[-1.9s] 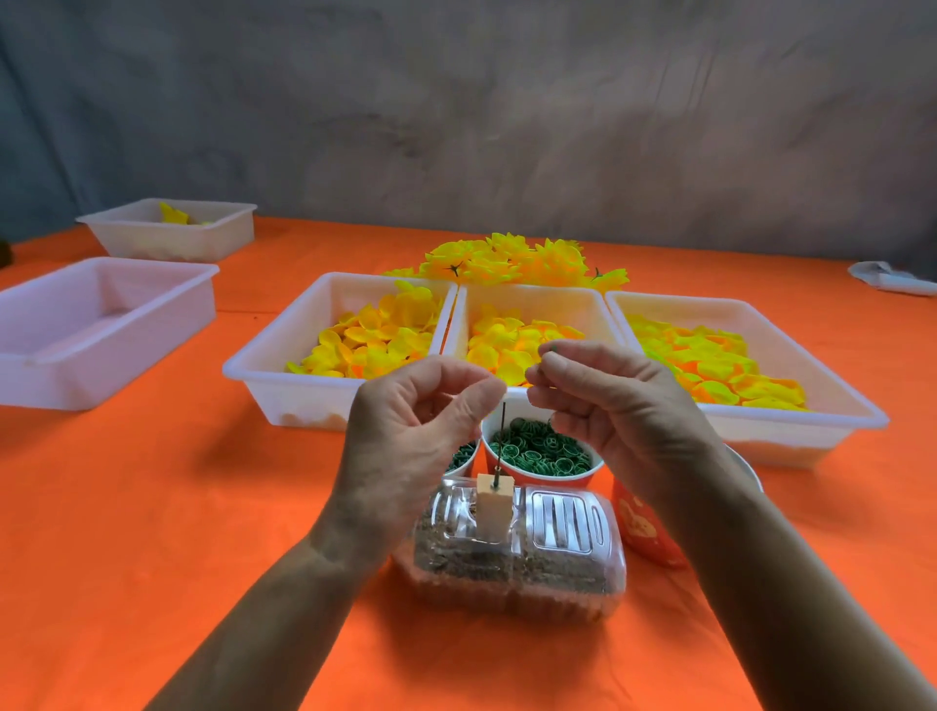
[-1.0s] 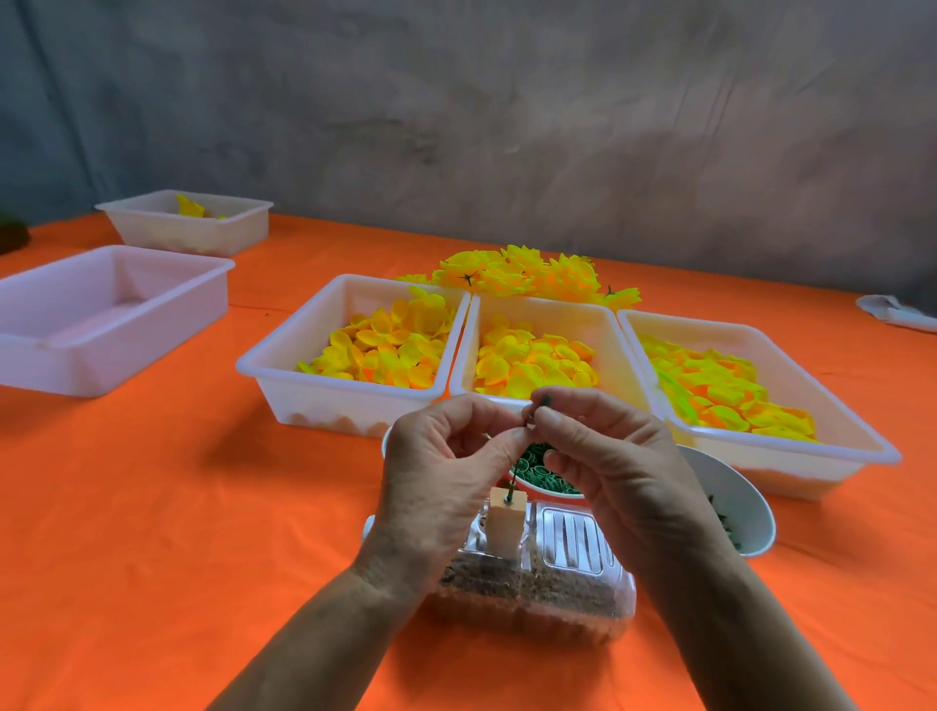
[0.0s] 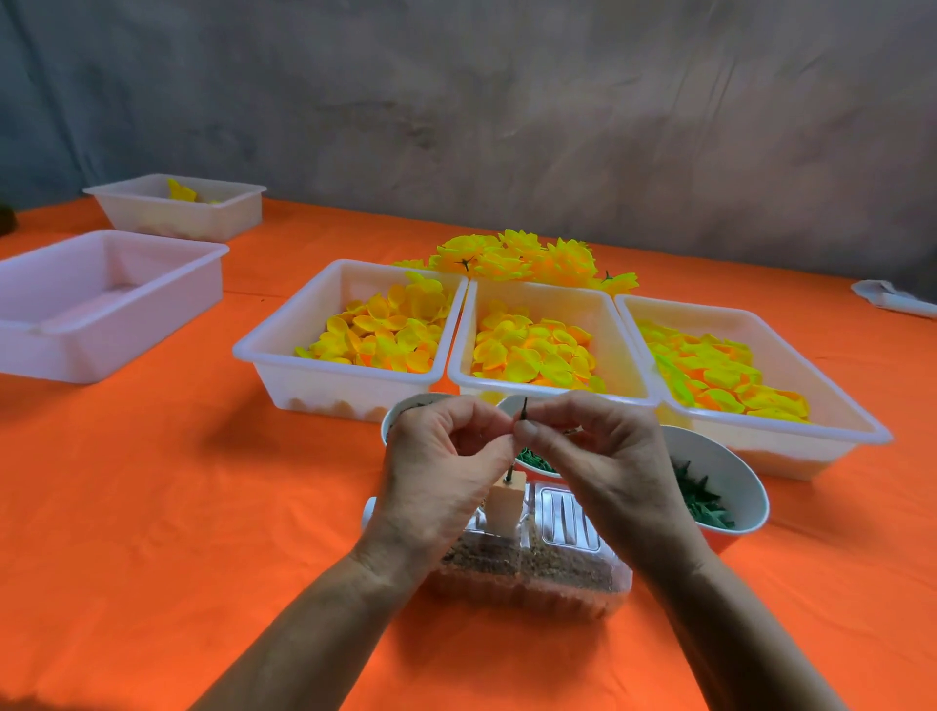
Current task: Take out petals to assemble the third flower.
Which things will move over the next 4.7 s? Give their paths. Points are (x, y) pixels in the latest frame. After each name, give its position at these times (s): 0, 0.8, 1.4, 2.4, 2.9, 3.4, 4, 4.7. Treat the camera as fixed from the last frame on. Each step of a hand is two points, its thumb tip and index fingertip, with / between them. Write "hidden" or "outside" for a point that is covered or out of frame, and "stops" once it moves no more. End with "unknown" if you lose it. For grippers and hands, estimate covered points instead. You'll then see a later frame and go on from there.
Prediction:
small green plastic ring: (520, 430) (513, 453) (514, 453) (514, 459) stops
small yellow fabric petal piece: hidden hidden hidden (481, 303) (530, 346) (542, 360) (547, 387) (528, 384)
left hand: (528, 434)/(524, 436) (424, 376)/(437, 378) (419, 349)/(390, 359) (477, 330)/(459, 290) (531, 362)/(513, 366) (531, 373)/(520, 364) (517, 375)/(518, 369) (520, 378)/(512, 366)
right hand: (509, 430)/(510, 423) (501, 463)/(506, 465) (505, 465)/(508, 469) (508, 467)/(504, 463) (548, 396)/(569, 343) (532, 366)/(539, 360) (553, 384)/(556, 375) (529, 395)/(526, 372)

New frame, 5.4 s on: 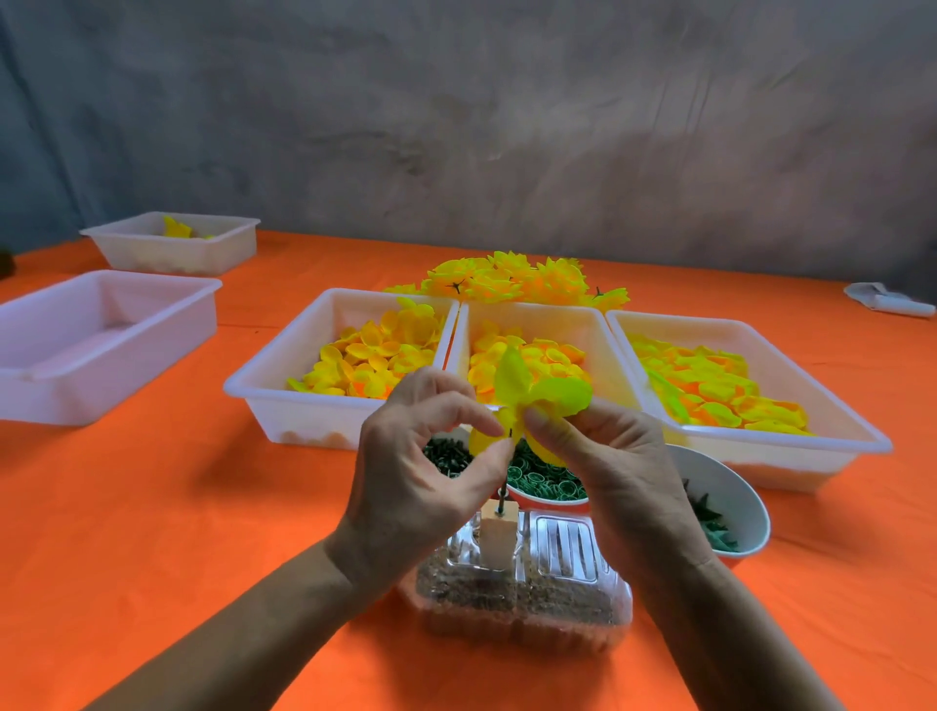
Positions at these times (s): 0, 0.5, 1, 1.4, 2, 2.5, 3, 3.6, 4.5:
small yellow fabric petal piece: (530, 403) (529, 421) (528, 417) (524, 416) (515, 424) (513, 446) (514, 460) (506, 492) (509, 505)
left hand: (515, 434)/(500, 433) (514, 440)/(508, 429) (515, 437)/(509, 433) (513, 438)/(507, 433) (516, 438)/(506, 437) (493, 434)/(467, 390) (481, 431)/(483, 437) (478, 465)/(475, 471) (474, 464)/(472, 482)
right hand: (529, 417)/(511, 405) (516, 437)/(500, 414) (530, 433)/(507, 415) (531, 425)/(509, 413) (524, 433)/(502, 428) (511, 441)/(500, 425) (529, 428)/(519, 438) (534, 459)/(514, 475) (525, 476)/(512, 484)

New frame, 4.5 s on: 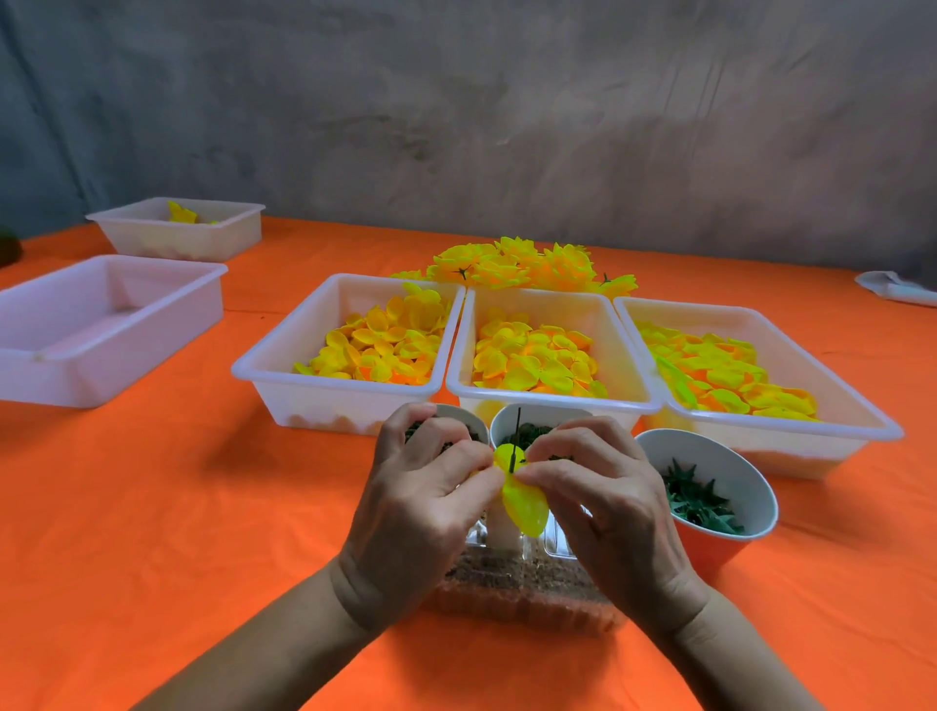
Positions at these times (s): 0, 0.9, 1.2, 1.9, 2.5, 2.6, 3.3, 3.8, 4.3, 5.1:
small green plastic ring: hidden hidden hidden hidden hidden hidden (531, 428) (536, 422) (540, 416) (518, 404)
left hand: (482, 446)/(480, 464) (530, 445)/(518, 453) (537, 470)/(516, 472) (526, 476)/(516, 464) (518, 474)/(507, 467) (519, 474)/(508, 466) (518, 471)/(510, 463) (522, 473)/(511, 465) (530, 469)/(511, 468) (528, 458)/(511, 468)
right hand: (534, 457)/(520, 466) (516, 470)/(513, 467) (517, 475)/(518, 478) (537, 440)/(519, 434) (534, 438)/(537, 453) (527, 442)/(529, 451) (532, 434)/(532, 423) (546, 428)/(531, 408) (554, 422)/(537, 403) (524, 424)/(517, 394)

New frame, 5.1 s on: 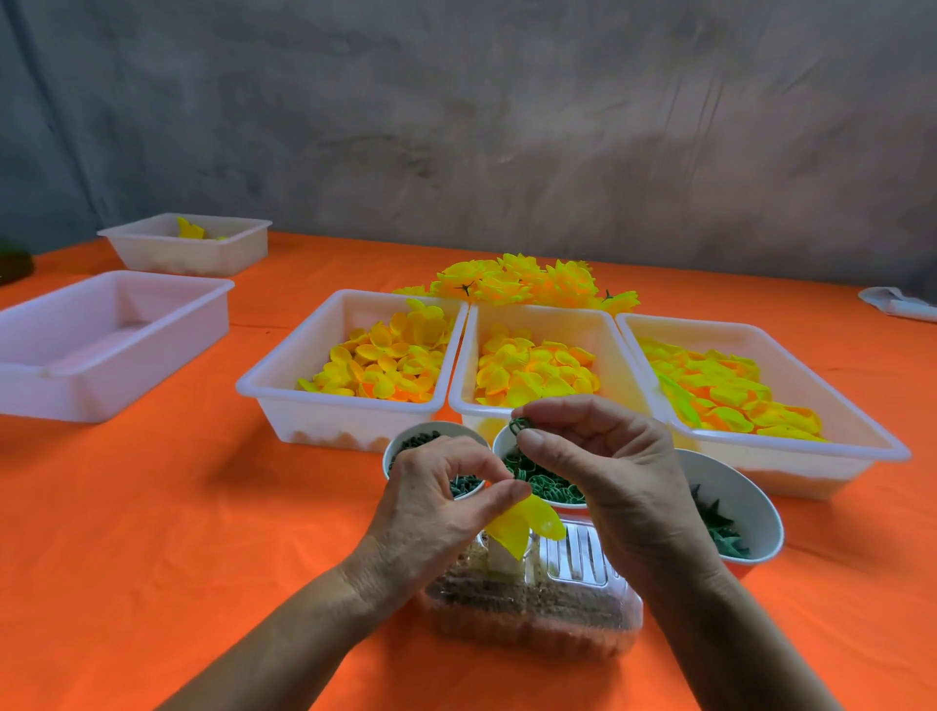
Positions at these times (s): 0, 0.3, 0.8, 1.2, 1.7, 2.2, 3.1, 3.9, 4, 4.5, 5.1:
small green plastic ring: (520, 427) (516, 431) (516, 437) (516, 439) (517, 466) (512, 478) (510, 479) (516, 489) (513, 487) (517, 484) (510, 473)
left hand: (530, 480)/(513, 489) (533, 480)/(515, 490) (534, 481)/(513, 494) (532, 482)/(514, 492) (529, 500)/(521, 480) (517, 505)/(512, 484) (492, 461)/(483, 479) (494, 466)/(485, 483) (490, 468)/(486, 482) (496, 475)/(494, 475) (510, 475)/(501, 465)
right hand: (526, 446)/(519, 416) (523, 453)/(520, 405) (520, 457)/(522, 403) (520, 455)/(522, 409) (513, 486)/(510, 458) (505, 495)/(507, 476) (505, 481)/(507, 483) (507, 504)/(514, 469) (513, 510)/(514, 476) (530, 468)/(534, 487) (500, 483)/(506, 479)

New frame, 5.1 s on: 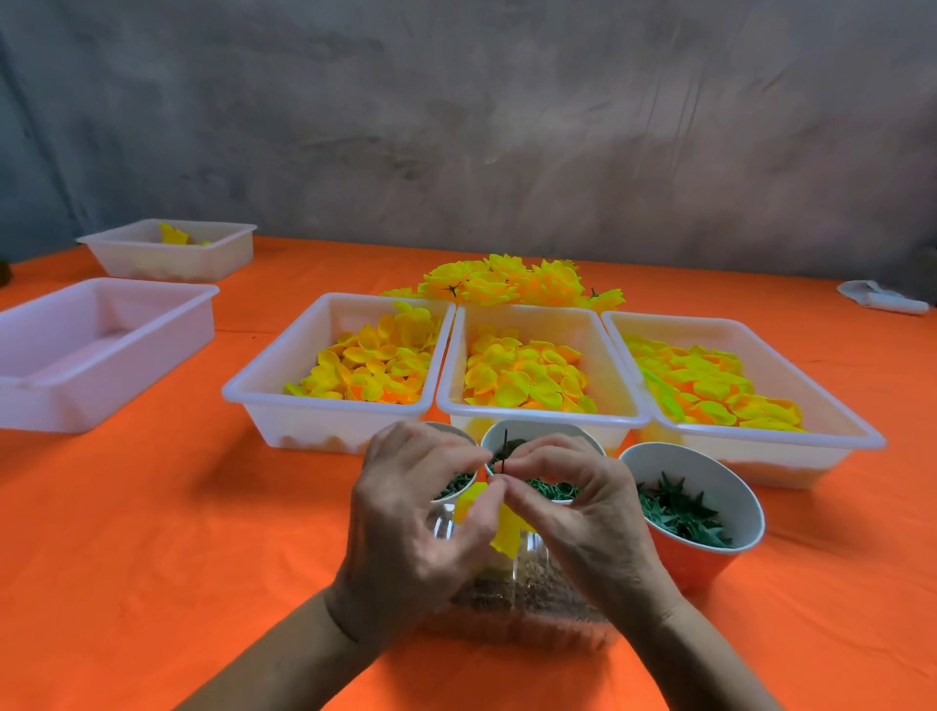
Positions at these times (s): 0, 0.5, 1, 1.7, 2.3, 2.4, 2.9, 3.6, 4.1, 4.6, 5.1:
small yellow fabric petal piece: (498, 519) (497, 523) (500, 524) (496, 526) (501, 522) (502, 522) (499, 519) (502, 521) (504, 524) (502, 526) (494, 539)
small green plastic ring: (495, 471) (500, 481) (499, 486) (498, 498) hidden hidden hidden hidden hidden (500, 500) (500, 500)
yellow four-lobed fabric petal piece: hidden hidden hidden hidden hidden hidden (529, 363) (547, 362) (528, 386) (526, 403) (516, 412)
left hand: (494, 473)/(486, 464) (501, 475)/(499, 477) (502, 483)/(499, 478) (494, 486)/(500, 487) (518, 491)/(502, 497) (517, 491)/(501, 495) (517, 487)/(499, 494) (520, 490)/(503, 491) (515, 496)/(503, 492) (512, 495)/(504, 472) (515, 390)/(510, 403)
right hand: (486, 481)/(492, 477) (482, 494)/(489, 492) (500, 490)/(496, 483) (500, 496)/(498, 493) (539, 417)/(531, 414) (542, 391)/(532, 387) (542, 370)/(546, 397) (557, 377)/(562, 362) (554, 399)/(541, 373) (542, 409)/(535, 384) (517, 418)/(514, 368)

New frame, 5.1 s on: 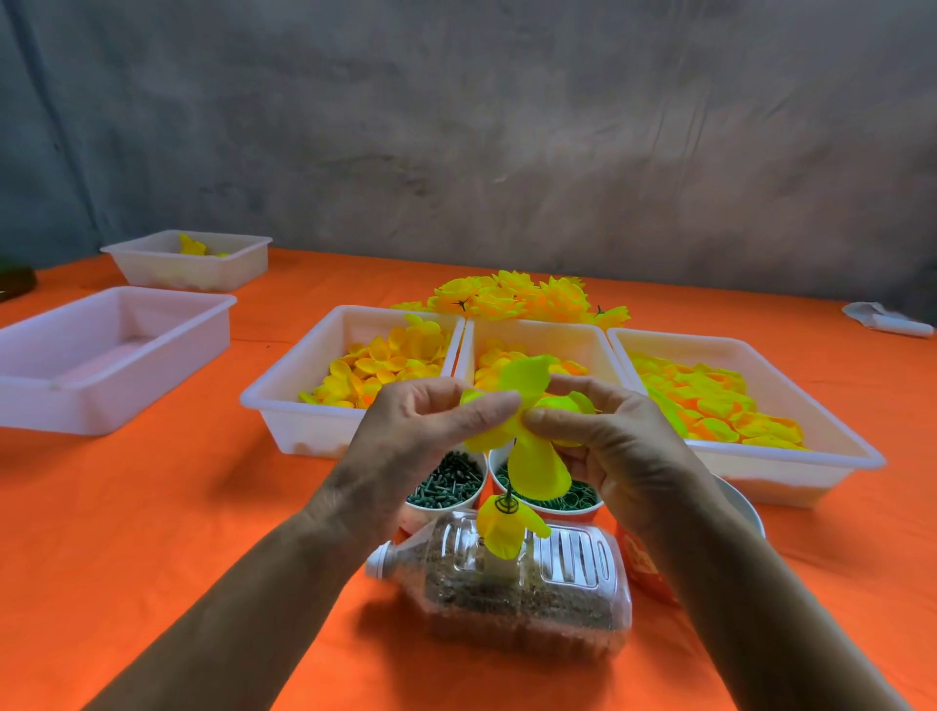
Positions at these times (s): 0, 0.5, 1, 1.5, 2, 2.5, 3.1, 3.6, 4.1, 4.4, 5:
yellow four-lobed fabric petal piece: (526, 422) (517, 438) (514, 442) (514, 445) (511, 455) (510, 469) (507, 487) (509, 488) (507, 499) (505, 502) (509, 507)
left hand: (526, 401)/(520, 413) (515, 429)/(505, 428) (513, 437)/(523, 433) (513, 444)/(520, 433) (510, 447)/(525, 447) (505, 451)/(517, 443) (500, 472)/(503, 468) (498, 482)/(503, 474) (497, 490)/(501, 486) (499, 496)/(502, 494) (497, 493)/(511, 457)
right hand: (526, 428)/(524, 381) (529, 437)/(513, 408) (520, 446)/(507, 416) (521, 448)/(502, 415) (515, 458)/(499, 435) (521, 470)/(498, 432) (509, 486)/(502, 446) (513, 495)/(501, 450) (510, 499)/(497, 455) (509, 504)/(496, 462) (515, 505)/(506, 466)

